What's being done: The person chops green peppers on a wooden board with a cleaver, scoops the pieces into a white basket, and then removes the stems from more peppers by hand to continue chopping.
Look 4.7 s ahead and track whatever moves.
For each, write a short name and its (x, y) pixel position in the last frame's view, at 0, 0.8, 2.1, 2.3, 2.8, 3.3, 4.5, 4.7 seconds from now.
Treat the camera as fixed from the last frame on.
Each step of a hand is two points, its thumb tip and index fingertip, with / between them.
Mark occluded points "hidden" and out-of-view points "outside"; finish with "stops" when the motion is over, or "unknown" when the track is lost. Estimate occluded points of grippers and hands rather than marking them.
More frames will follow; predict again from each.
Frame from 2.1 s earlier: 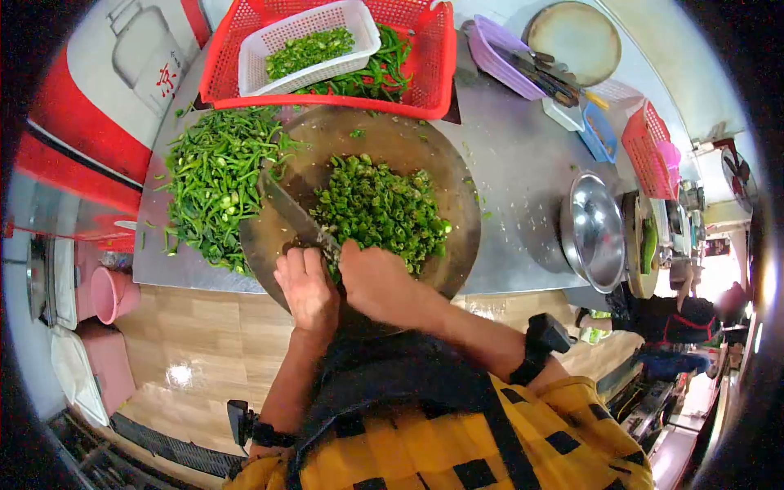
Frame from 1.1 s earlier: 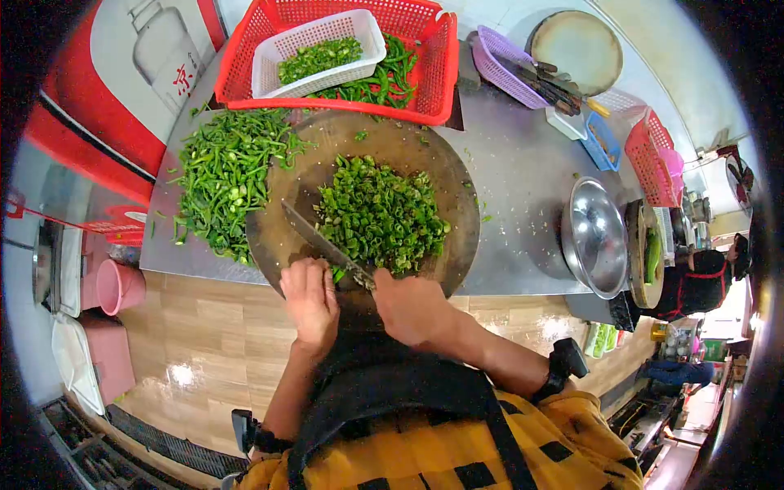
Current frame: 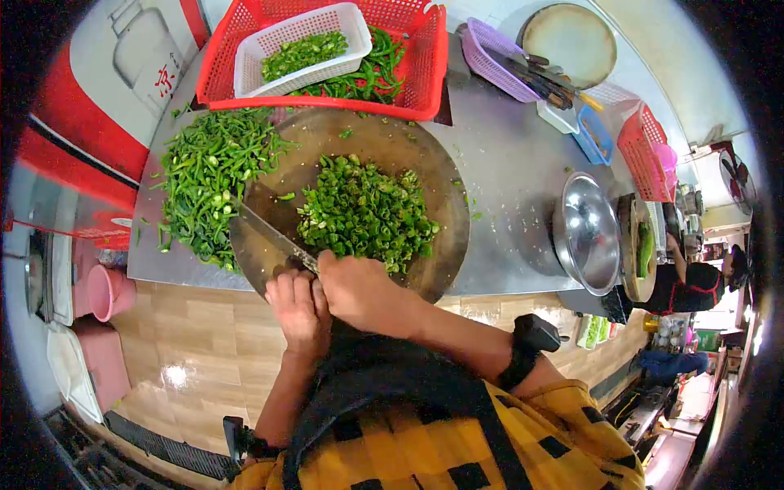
steel cleaver: (279, 238) (306, 253) (444, 203) (388, 207) (310, 260) (305, 266) (318, 254) (299, 265)
handful of green peppers: (306, 272) (318, 283) (343, 244) (315, 272) (316, 276) (314, 277) (307, 282) (304, 277)
left hand: (317, 286)/(311, 277) (314, 289)/(307, 277) (343, 252)/(344, 240) (307, 281)/(302, 270) (310, 280)/(309, 276) (308, 283)/(307, 279) (301, 281)/(299, 276) (299, 280)/(299, 278)
right hand: (325, 285)/(335, 275) (361, 298)/(371, 289) (457, 240)/(457, 247) (421, 259)/(426, 258) (367, 305)/(372, 295) (372, 312)/(372, 300) (377, 295)/(381, 285) (364, 304)/(363, 293)

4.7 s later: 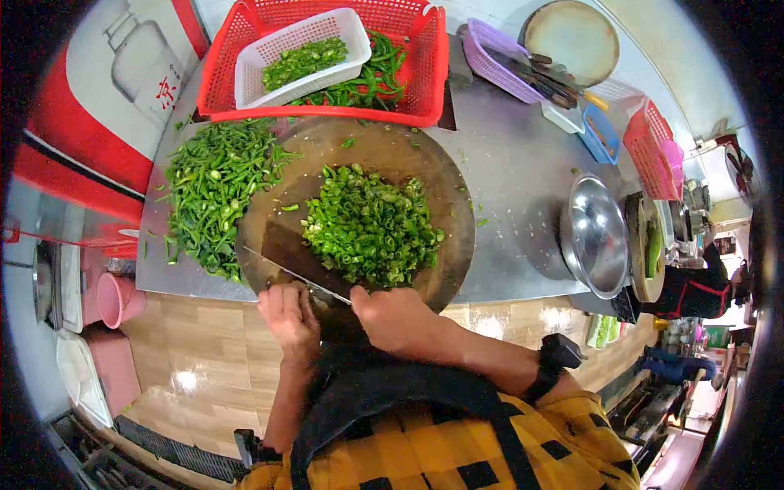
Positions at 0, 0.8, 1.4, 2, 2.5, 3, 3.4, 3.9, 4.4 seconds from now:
steel cleaver: (304, 278) (448, 230) (478, 251) (405, 255) (341, 258) (353, 257) (335, 278) (356, 271) (322, 263)
small green pepper piece: (289, 208) hidden hidden hidden hidden (340, 283) (339, 285) (338, 287) (321, 275)
left hand: (304, 292)/(304, 289) (304, 189)/(304, 179) (326, 177)/(333, 170) unknown
right hand: (368, 316)/(367, 304) (465, 284)/(463, 277) (486, 302)/(487, 306) unknown

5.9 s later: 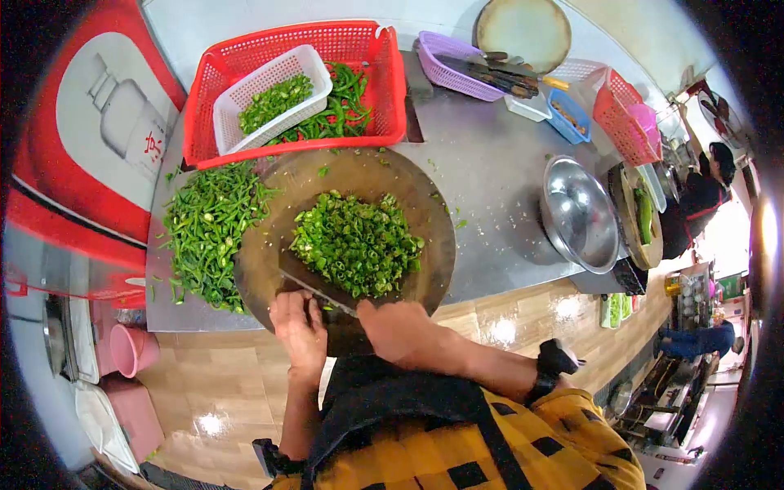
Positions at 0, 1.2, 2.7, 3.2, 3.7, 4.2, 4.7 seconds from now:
steel cleaver: (322, 292) (416, 253) (527, 230) (554, 239) (555, 242) (490, 224) (435, 217)
white perforated plastic basket: (272, 100) (272, 100) (315, 65) (477, 147) (482, 167) stops
left hand: (310, 305)/(308, 298) (347, 232)/(320, 216) (305, 90)/(303, 89) (451, 163)/(456, 160) (468, 189)/(464, 188) (441, 295)/(447, 269) (396, 280)/(374, 234)
right hand: (374, 328)/(375, 316) (433, 262)/(438, 255) (534, 266)/(534, 273) (566, 280)/(569, 281) (566, 283)/(570, 283) (519, 266)/(524, 267) (460, 245)/(465, 256)

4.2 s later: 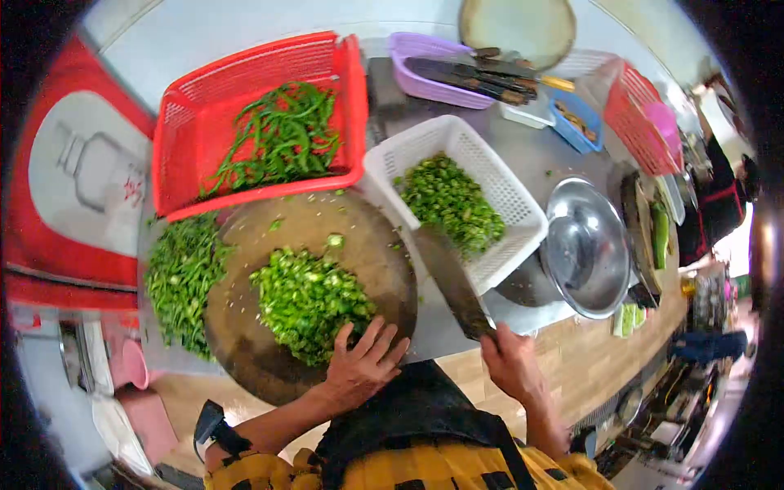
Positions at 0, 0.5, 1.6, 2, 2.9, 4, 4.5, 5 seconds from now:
steel cleaver: (456, 288) (389, 281) (368, 307) (398, 296) (424, 214) (384, 251) (384, 256) (368, 306)
pile of chopped green peppers: (312, 303) (311, 295) (310, 298) (326, 296) (301, 319) (311, 319) (305, 310) (304, 310)
left hand: (395, 365)/(401, 340) (348, 347)/(317, 307) (373, 331)/(356, 309) (400, 311)/(386, 284) (320, 240)/(313, 224) (302, 288)/(301, 267) (348, 324)/(348, 310) (339, 325)/(331, 315)
right hand: (485, 341)/(492, 340) (415, 315)/(423, 326) (386, 364)/(393, 371) (410, 346)/(412, 354) (458, 265)/(464, 266) (408, 290)/(409, 291) (410, 286)/(414, 291) (412, 352)/(426, 345)

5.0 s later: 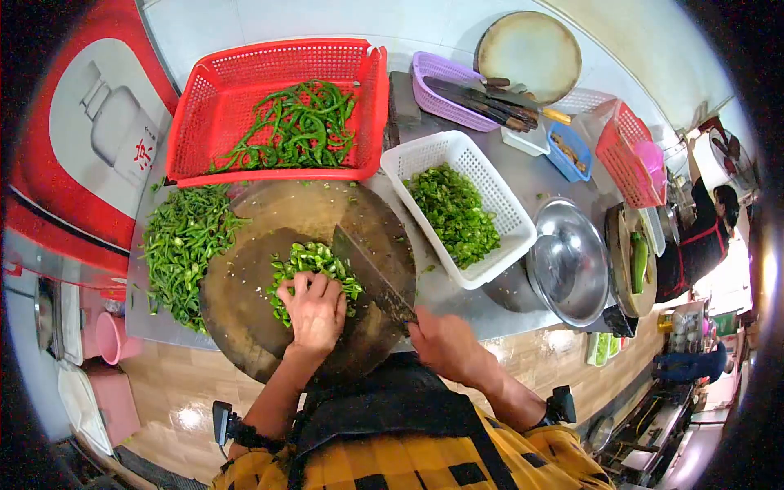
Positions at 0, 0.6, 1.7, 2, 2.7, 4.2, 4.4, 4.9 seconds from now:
steel cleaver: (376, 282) (370, 283) (380, 287) (381, 288) (367, 278) (504, 198) (449, 194) (306, 246)
pile of chopped green peppers: (314, 279) (312, 274) (312, 277) (315, 273) (311, 274) (298, 263) (298, 263) (309, 264)
left hand: (343, 300)/(338, 289) (326, 312)/(327, 306) (347, 303)/(343, 297) (323, 311)/(317, 298) (345, 305)/(300, 268) (480, 212)/(470, 181) (415, 224)/(405, 196) (311, 278)/(298, 253)
right hand: (413, 328)/(425, 323) (406, 331)/(413, 323) (414, 336)/(425, 331) (416, 333)/(427, 331) (389, 310)/(394, 316) (512, 236)/(516, 234) (469, 245)/(476, 244) (358, 284)/(358, 276)

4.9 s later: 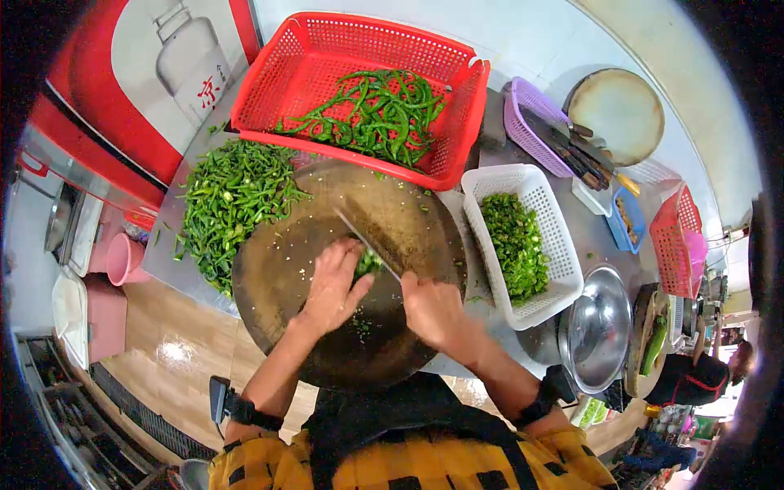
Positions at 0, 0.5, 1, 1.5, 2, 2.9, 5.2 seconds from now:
steel cleaver: (371, 245) (412, 283) (344, 272) (591, 253) (390, 279) (396, 280) (396, 280)
pile of chopped green peppers: (366, 262) (355, 303) (338, 286) (512, 241) (516, 248) stops
left hand: (367, 278)/(359, 248) (334, 294)/(324, 268) (364, 290)/(354, 265) (551, 252)/(559, 231) (363, 150)/(361, 142) (191, 185)/(195, 176) (180, 331)/(192, 306)
right hand: (413, 299)/(415, 291) (431, 326)/(431, 329) (373, 326)/(366, 321) (577, 297)/(568, 306) (438, 313)/(440, 319) (387, 149)/(391, 147) (172, 293)/(182, 307)

